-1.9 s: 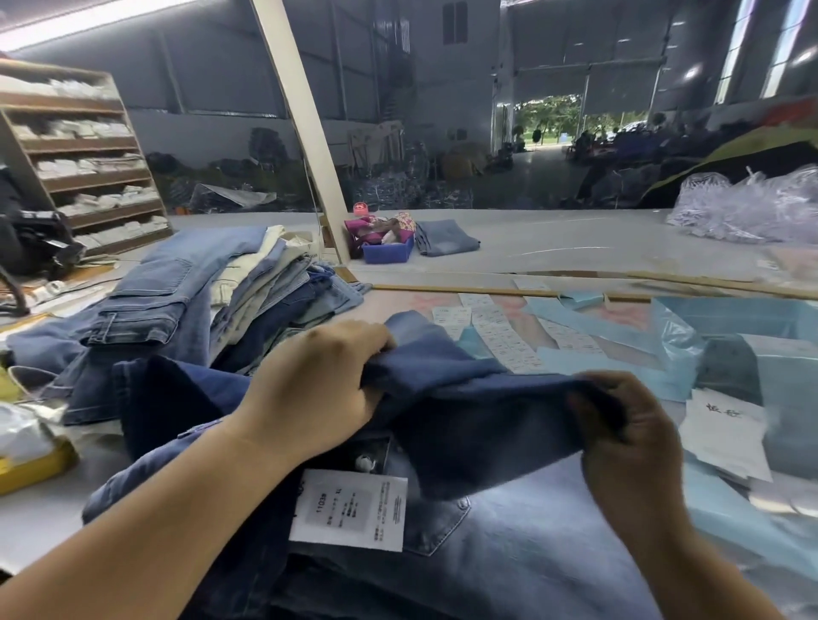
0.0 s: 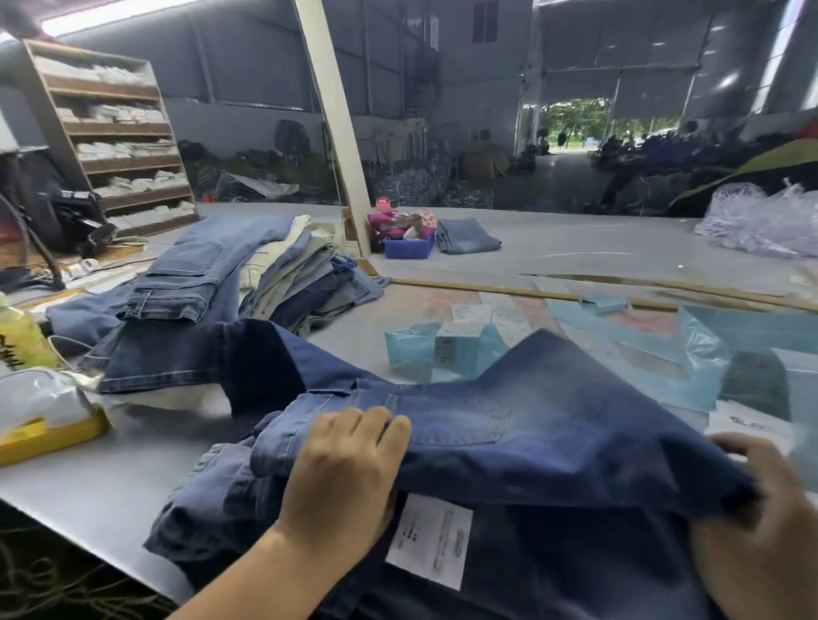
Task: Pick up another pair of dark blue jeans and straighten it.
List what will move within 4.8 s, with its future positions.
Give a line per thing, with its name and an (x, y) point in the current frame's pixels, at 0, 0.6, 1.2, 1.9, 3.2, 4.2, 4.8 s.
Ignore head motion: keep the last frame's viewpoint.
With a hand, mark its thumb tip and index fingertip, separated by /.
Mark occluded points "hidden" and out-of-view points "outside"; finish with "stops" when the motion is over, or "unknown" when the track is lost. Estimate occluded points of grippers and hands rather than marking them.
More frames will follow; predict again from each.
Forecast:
dark blue jeans: (524, 428) (524, 417) (467, 420) (485, 442) (451, 408) (418, 396) (487, 391)
left hand: (363, 484)/(388, 442) (484, 412)/(493, 423) (344, 354)/(343, 355) (378, 426)/(366, 393) (406, 394)/(409, 394) (321, 295)/(338, 296) (398, 411)/(400, 381)

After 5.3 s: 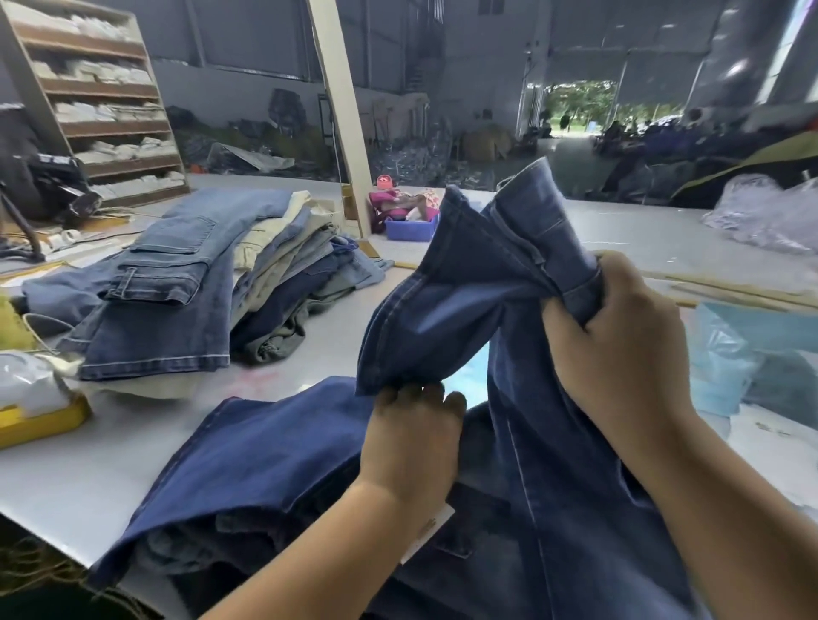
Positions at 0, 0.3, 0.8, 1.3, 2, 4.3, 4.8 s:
dark blue jeans: (537, 396) (551, 374) (443, 373) (508, 447) (565, 362) outside outside
left hand: (435, 430)/(448, 418) (438, 505)/(431, 491) (504, 452)/(491, 406) (482, 356)/(513, 375) (390, 255)/(447, 249) (735, 459)/(728, 435) outside
right hand: (559, 295)/(574, 288) (579, 231)/(602, 216) (447, 387)/(454, 354) (516, 527)/(516, 386) (706, 348)/(706, 354) outside outside

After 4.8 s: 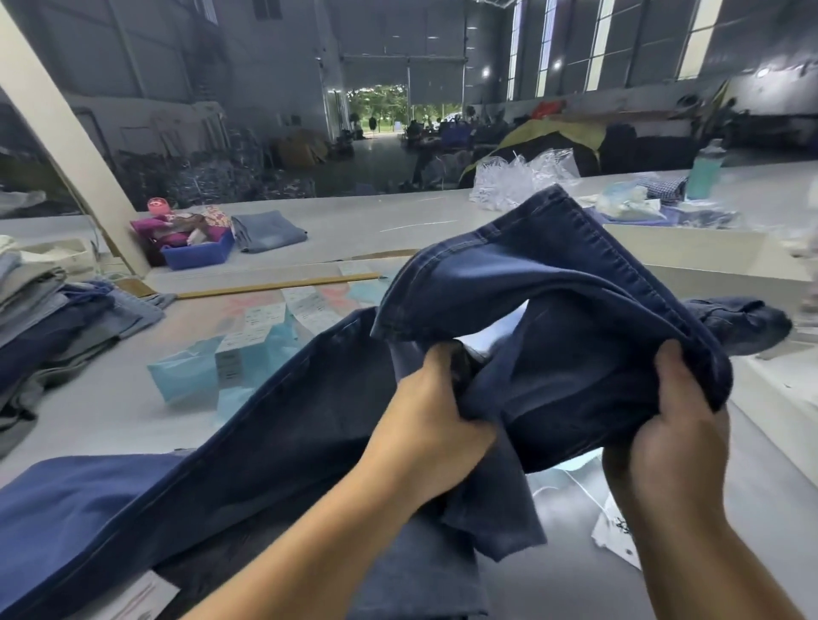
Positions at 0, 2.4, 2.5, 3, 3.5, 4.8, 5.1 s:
dark blue jeans: (537, 371) hidden hidden (50, 567) (17, 522) (166, 469) (161, 482)

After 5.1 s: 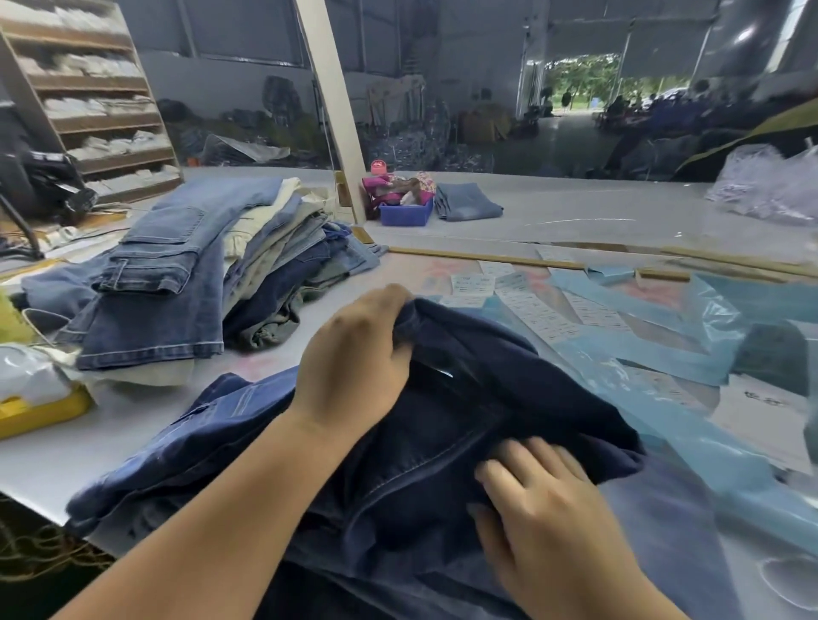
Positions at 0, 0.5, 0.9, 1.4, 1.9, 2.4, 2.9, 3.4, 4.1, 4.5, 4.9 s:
dark blue jeans: (454, 415) (462, 391) (448, 392) (412, 401) (462, 459) (458, 454) (424, 437) (424, 438) (437, 431) (448, 416) (433, 442)
left hand: (396, 336)/(401, 319) (381, 282)/(393, 262) (395, 371)/(403, 340) (371, 481)/(381, 434) (359, 471)/(384, 417) (397, 465)/(420, 431) (326, 466)/(330, 391) (346, 431)/(306, 429) (403, 399)/(356, 372) (384, 370)/(384, 365) (254, 404)/(202, 343)
right hand: (471, 505)/(484, 484) (286, 439)/(309, 363) (338, 559)/(341, 471) (591, 436)/(572, 422) (667, 524)/(663, 536) (488, 571)/(474, 448) (501, 518)/(472, 402) (464, 329)/(462, 338) (481, 334)/(471, 343) (515, 326)/(511, 343) (497, 342)/(493, 348)

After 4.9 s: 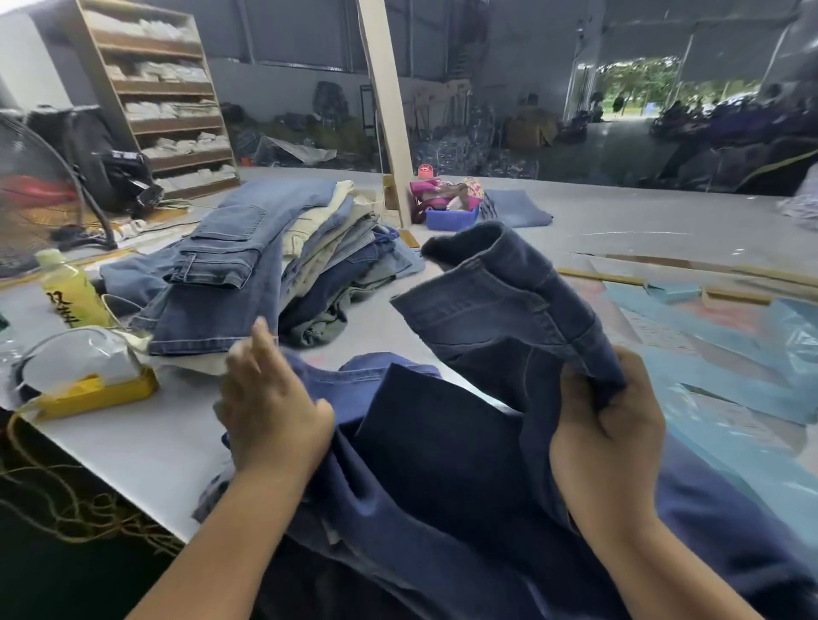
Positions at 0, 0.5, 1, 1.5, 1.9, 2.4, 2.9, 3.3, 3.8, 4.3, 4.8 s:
dark blue jeans: (498, 460) (527, 460) (467, 443) (479, 436) (486, 466) (475, 474) (483, 475) (484, 490) (495, 483) stops
left hand: (315, 403)/(271, 340) (450, 399)/(437, 419) (327, 332)/(318, 339) (365, 390)/(349, 423) (434, 463)/(462, 466) (383, 427)/(355, 439) (382, 490)/(385, 401) (373, 467)/(349, 427) (359, 481)/(347, 427) (380, 491)/(410, 478) (348, 464)/(352, 461)
right hand: (574, 362)/(572, 368) (613, 356)/(618, 358) (535, 397)/(523, 354) (415, 516)/(422, 467) (439, 452)/(418, 486) (462, 442)/(444, 432) (444, 464)/(397, 440) (463, 430)/(470, 440) (417, 458)/(432, 455) (399, 425)/(437, 445) (464, 415)/(464, 434)

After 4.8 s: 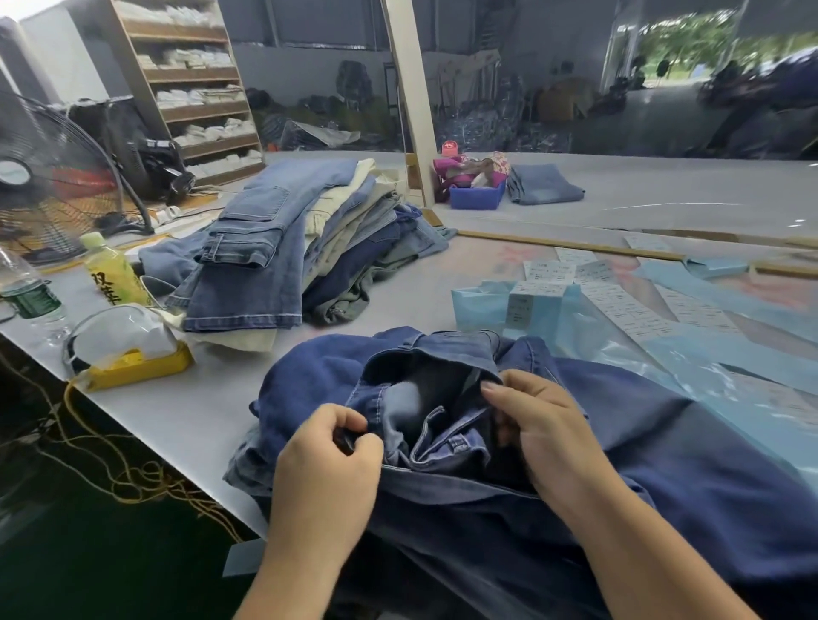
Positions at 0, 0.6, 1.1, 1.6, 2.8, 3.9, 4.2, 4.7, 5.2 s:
dark blue jeans: (511, 460) (508, 465) (543, 480) (550, 474) (525, 471) (519, 458) (550, 448) (559, 443) (578, 439)
left hand: (365, 432)/(368, 428) (462, 370)/(479, 356) (477, 353)/(501, 360) (531, 366)/(516, 395) (471, 418)/(473, 434) (451, 417)/(448, 421) (466, 448)/(466, 432) (394, 434)/(449, 370) (484, 492)/(492, 476)
right hand: (480, 387)/(481, 405) (502, 404)/(523, 430) (514, 411)/(509, 419) (513, 391)/(544, 418) (496, 410)/(490, 424) (501, 379)/(475, 370) (490, 445)/(492, 402) (544, 588)/(567, 559) (513, 486)/(480, 422)

